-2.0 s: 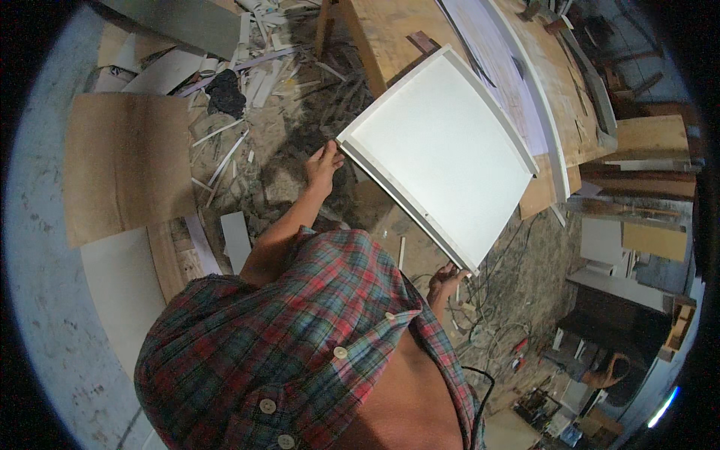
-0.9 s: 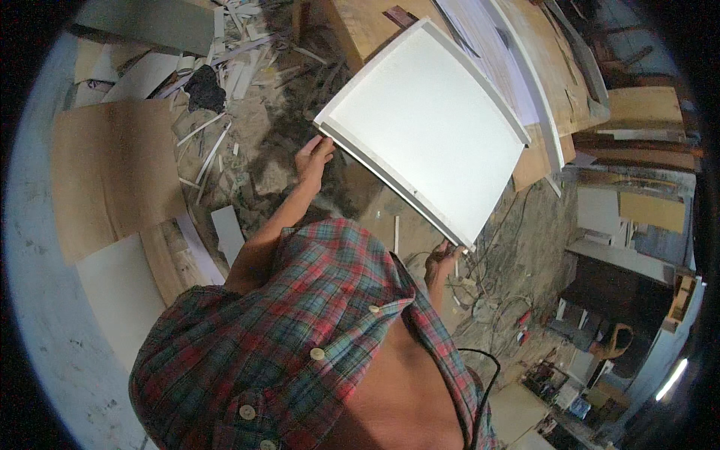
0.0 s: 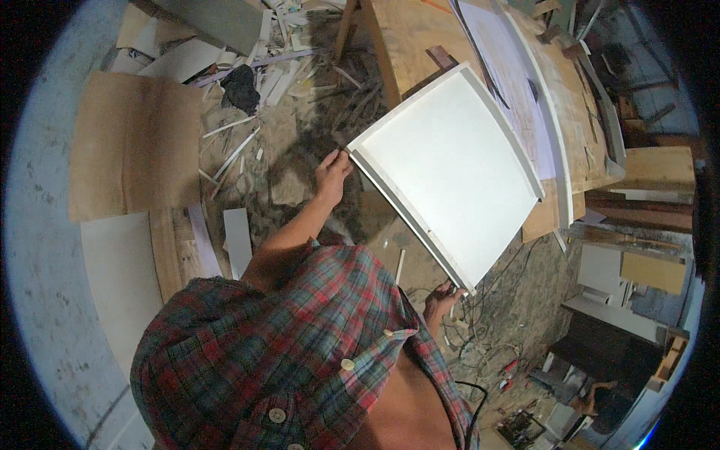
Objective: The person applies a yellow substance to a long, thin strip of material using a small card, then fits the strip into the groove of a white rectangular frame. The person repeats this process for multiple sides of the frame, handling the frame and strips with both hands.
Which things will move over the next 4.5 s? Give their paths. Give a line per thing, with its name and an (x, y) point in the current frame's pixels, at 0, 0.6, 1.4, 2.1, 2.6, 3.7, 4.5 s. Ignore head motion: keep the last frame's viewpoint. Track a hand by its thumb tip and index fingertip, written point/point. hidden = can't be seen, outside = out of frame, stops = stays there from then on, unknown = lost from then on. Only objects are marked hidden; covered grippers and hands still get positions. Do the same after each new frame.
left hand: (343, 152)/(341, 150) (344, 159)/(347, 158) (375, 191)/(372, 189) (392, 212)/(389, 206) (415, 241)/(411, 241) (421, 248)/(418, 245) (422, 249)/(420, 248)
right hand: (466, 290)/(453, 280) (465, 289)/(456, 278) (454, 289)/(453, 284) (451, 285)/(446, 278) (448, 281)/(444, 274) (449, 282)/(445, 274) (453, 290)/(453, 283)

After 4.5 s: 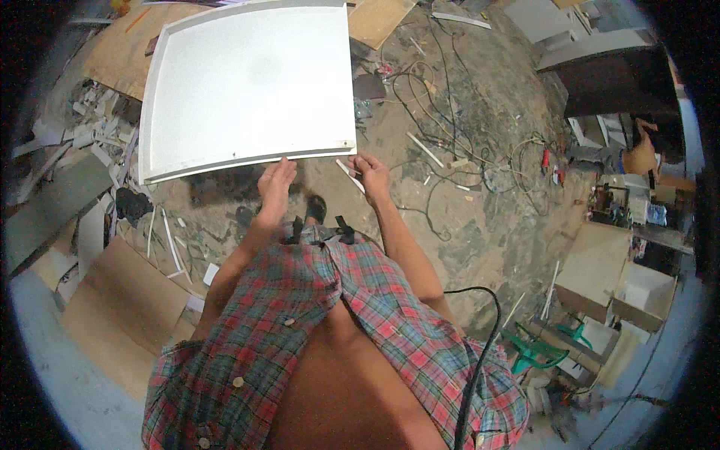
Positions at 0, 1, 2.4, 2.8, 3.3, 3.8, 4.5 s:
long thin edging strip: (250, 163) (240, 176) (270, 163) (273, 163) (255, 165) (247, 168) (248, 164)
left hand: (282, 161)/(286, 161) (269, 166)/(276, 165) (279, 160)/(277, 168) (280, 160)/(278, 164) (284, 168)/(286, 172) (158, 204)/(164, 203) (167, 179)/(156, 181)
right hand: (358, 158)/(355, 151) (333, 166)/(334, 156) (339, 154)/(331, 155) (342, 153)/(333, 154) (342, 161)/(336, 160) (353, 161)/(352, 158) (370, 150)/(367, 145)

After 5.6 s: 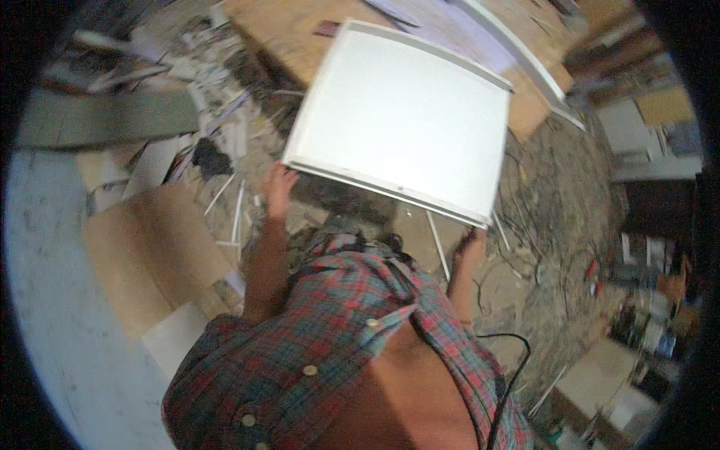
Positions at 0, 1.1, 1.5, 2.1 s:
left hand: (281, 167)/(281, 160) (272, 180)/(279, 180) (273, 169)/(276, 169) (273, 169)/(271, 167)

